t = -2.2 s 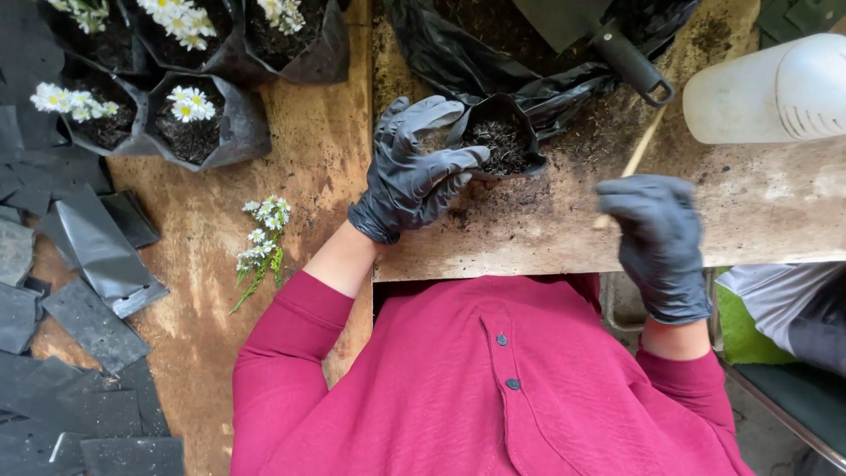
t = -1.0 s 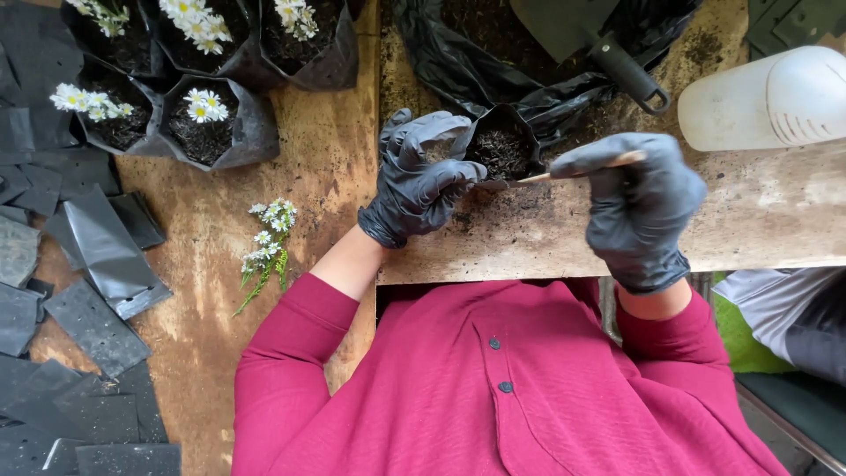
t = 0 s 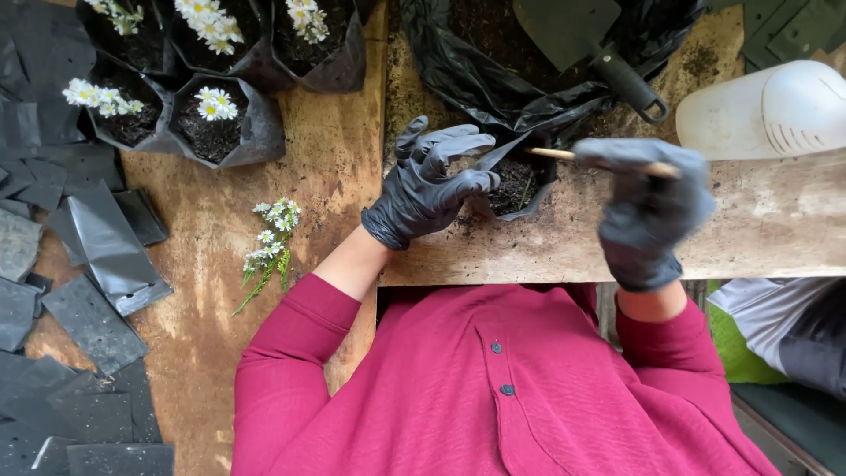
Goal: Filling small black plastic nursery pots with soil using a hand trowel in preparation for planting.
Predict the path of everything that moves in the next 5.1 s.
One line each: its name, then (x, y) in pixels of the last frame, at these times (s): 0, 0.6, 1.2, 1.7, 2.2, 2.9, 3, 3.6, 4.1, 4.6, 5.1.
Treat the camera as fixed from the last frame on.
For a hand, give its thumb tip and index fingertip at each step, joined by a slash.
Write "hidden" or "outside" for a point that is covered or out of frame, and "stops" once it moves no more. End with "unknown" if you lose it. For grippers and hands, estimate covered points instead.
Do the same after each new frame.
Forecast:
thin wooden stick: (603, 161) (428, 209) (486, 188) (524, 156) (569, 147) (586, 190) (575, 182) (726, 157) (647, 117) stops
small black plastic nursery pot: (513, 178) (499, 187) (508, 182) (510, 174) (508, 176) (504, 168) (503, 169) (503, 160) stops
hand trowel: (599, 57) (599, 57) (599, 57) (599, 57) (599, 57) (599, 57) (599, 57) (599, 57) (601, 55) (574, 106) (558, 75)
left hand: (475, 177)/(495, 177) (474, 173)/(486, 166) (471, 187)/(495, 182) (475, 206)/(496, 191) (489, 218)/(501, 176) (495, 219)/(493, 124) (500, 227)/(492, 116) (494, 219)/(490, 115) (482, 192)/(478, 109) (482, 192)/(479, 113) (492, 200)/(488, 108)
right hand: (616, 172)/(607, 168) (562, 199)/(549, 197) (630, 220)/(617, 225) (587, 190)/(581, 180) (619, 152)/(616, 147) (629, 252)/(614, 234) (649, 255)/(642, 235) (673, 236)/(673, 247) (601, 109)/(638, 41) (609, 132)/(597, 89) (572, 98)/(592, 61)

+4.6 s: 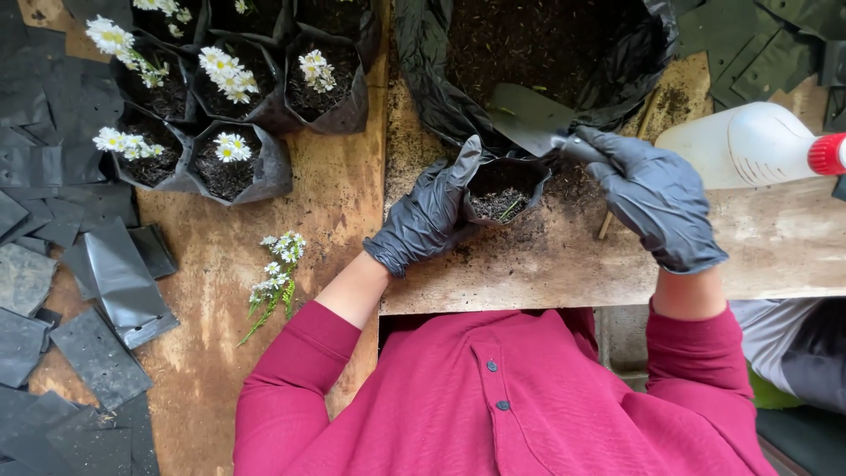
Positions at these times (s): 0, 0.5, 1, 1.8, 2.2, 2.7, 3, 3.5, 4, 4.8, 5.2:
hand trowel: (562, 140) (546, 113) (567, 104) (622, 209) (601, 216) (598, 224) (598, 224) (637, 134) (575, 83) (644, 182) (613, 218)
left hand: (480, 220)/(475, 148) (490, 227)/(483, 143) (502, 223)/(488, 132) (479, 224)/(470, 145) (480, 222)/(470, 145) (477, 224)/(468, 151) (476, 228)/(467, 157) (478, 229)/(470, 154) (482, 229)/(472, 150) (479, 230)/(466, 154) (459, 225)/(445, 159)
right hand: (595, 162)/(582, 125) (560, 133)/(575, 101) (602, 120)/(604, 105) (691, 230)/(678, 216) (663, 213)/(675, 251) (655, 215)/(643, 222) (676, 223)/(647, 210) (670, 156)/(669, 152) (602, 115)/(610, 93) (705, 223)/(703, 202) (674, 234)/(662, 220)

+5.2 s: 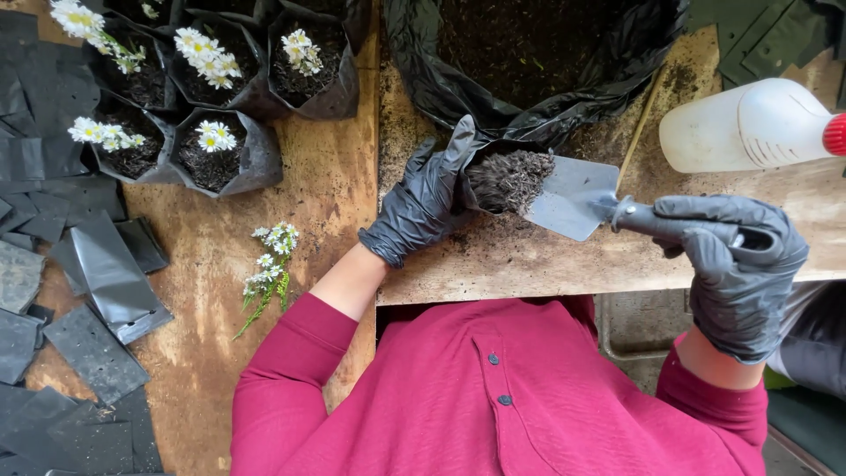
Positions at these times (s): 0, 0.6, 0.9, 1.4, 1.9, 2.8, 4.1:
hand trowel: (617, 212) (621, 211) (643, 125) (555, 112) (536, 85) (599, 109) (618, 190)
left hand: (457, 216)/(442, 148) (421, 218)/(402, 161) (417, 218)/(398, 161) (419, 214)/(402, 158) (417, 218)/(400, 163) (476, 206)/(465, 133) (477, 214)/(470, 140)
right hand: (681, 228)/(668, 212) (706, 190)/(662, 201) (724, 118)/(696, 116) (616, 102)/(598, 100) (583, 90)/(580, 78) (648, 145)/(650, 126) (716, 136)/(684, 148)

